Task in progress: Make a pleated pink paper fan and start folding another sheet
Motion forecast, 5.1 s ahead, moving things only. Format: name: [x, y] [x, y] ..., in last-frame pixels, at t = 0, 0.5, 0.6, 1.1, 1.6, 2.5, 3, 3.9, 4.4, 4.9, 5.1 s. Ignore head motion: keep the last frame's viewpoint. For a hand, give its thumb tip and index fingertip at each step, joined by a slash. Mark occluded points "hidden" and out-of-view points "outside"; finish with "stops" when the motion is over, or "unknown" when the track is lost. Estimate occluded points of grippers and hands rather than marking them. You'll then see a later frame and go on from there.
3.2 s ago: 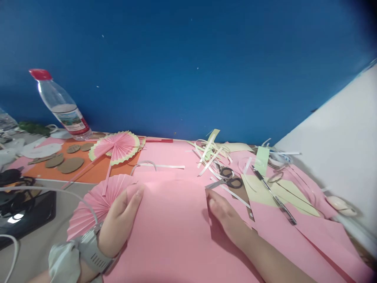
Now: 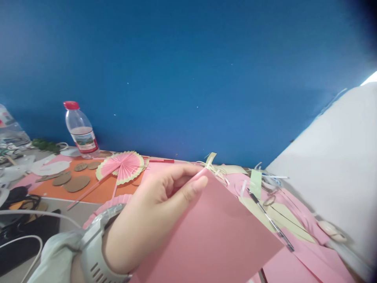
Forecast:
pink paper sheet: [209, 244] [211, 245] [208, 244] [221, 235] [229, 238] [227, 227] [226, 226] [227, 226] [225, 226] [220, 223] [220, 223]
left hand: [208, 177]/[219, 178] [208, 180]/[218, 181] [207, 179]/[217, 180] [230, 226]/[241, 238] [226, 227]/[233, 232] [220, 228]/[226, 228] [225, 228]/[230, 234] [215, 226]/[225, 220] [217, 227]/[221, 222] [214, 224]/[215, 227] [216, 224]/[217, 224]

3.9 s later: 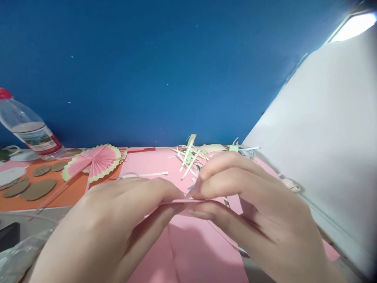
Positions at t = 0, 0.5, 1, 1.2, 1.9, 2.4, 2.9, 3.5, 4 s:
pink paper sheet: [181, 202] [180, 202] [178, 201] [178, 200] [174, 242] [173, 243] [172, 244] [174, 242] [175, 243]
left hand: [173, 204]/[183, 197] [174, 205]/[180, 199] [173, 203]/[177, 205] [174, 202]/[179, 202] [172, 174]/[175, 175] [172, 182]/[180, 181] [176, 183]/[179, 180] [174, 180]/[177, 180] [175, 182]/[181, 182]
right hand: [194, 206]/[197, 206] [195, 199]/[197, 201] [192, 195]/[193, 202] [195, 192]/[196, 207] [194, 188]/[207, 207] [183, 194]/[211, 214] [182, 194]/[219, 212] [181, 194]/[216, 213] [183, 193]/[219, 213]

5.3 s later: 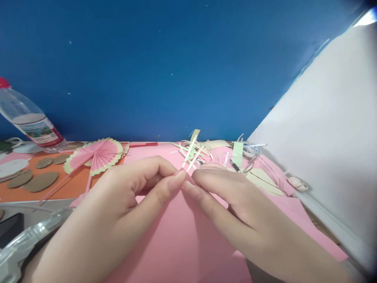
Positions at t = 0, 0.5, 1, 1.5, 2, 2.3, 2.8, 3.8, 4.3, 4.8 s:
pink paper sheet: [178, 242] [178, 243] [185, 224] [205, 208] [234, 205] [222, 178] [205, 197] [220, 164] [179, 162] [183, 165]
left hand: [179, 182]/[181, 188] [184, 177]/[177, 195] [186, 177]/[165, 195] [180, 183]/[157, 195] [178, 192]/[170, 206] [170, 173]/[151, 196] [182, 176]/[181, 187] [160, 150]/[160, 151] unknown
right hand: [185, 185]/[217, 212] [188, 187]/[217, 213] [202, 163]/[224, 186] [230, 134]/[256, 160] [243, 120]/[250, 142] [253, 115]/[247, 135] [219, 142]/[237, 163] [236, 147]/[234, 159] [169, 224]/[167, 237] [165, 224]/[169, 215]

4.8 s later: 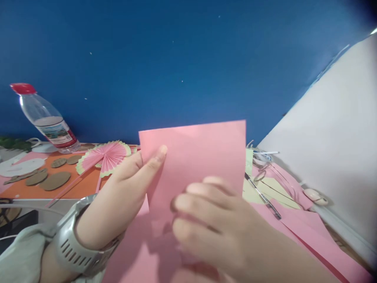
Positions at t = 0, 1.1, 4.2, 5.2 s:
pink paper sheet: [194, 173] [202, 232] [166, 236] [187, 213]
right hand: [176, 234]/[180, 225] [222, 189]/[208, 196] [220, 175]/[213, 173] [218, 195]/[220, 212]

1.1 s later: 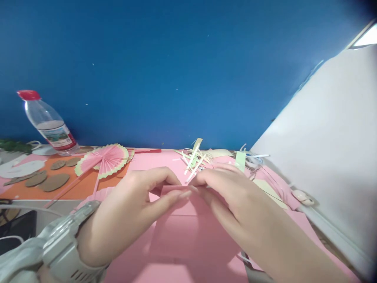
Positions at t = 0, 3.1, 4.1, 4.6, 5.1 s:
pink paper sheet: [188, 224] [155, 225] [178, 209] [182, 206] [171, 216]
left hand: [186, 189]/[179, 199] [134, 150]/[139, 150] [156, 174]/[166, 176] [143, 161]/[145, 160] [168, 172]/[165, 181]
right hand: [207, 187]/[195, 193] [205, 175]/[201, 173] [206, 194]/[207, 209] [219, 192]/[220, 206] [200, 183]/[208, 203]

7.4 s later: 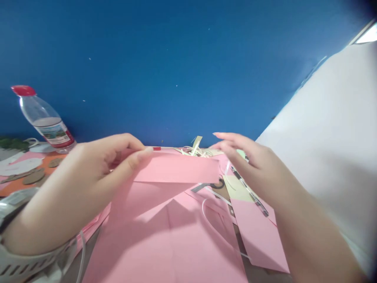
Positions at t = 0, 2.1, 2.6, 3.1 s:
pink paper sheet: hidden [162, 200] [162, 201] [160, 191]
right hand: [219, 150]/[210, 143] [211, 157]/[203, 164] [203, 160]/[201, 174] [199, 159]/[194, 159]

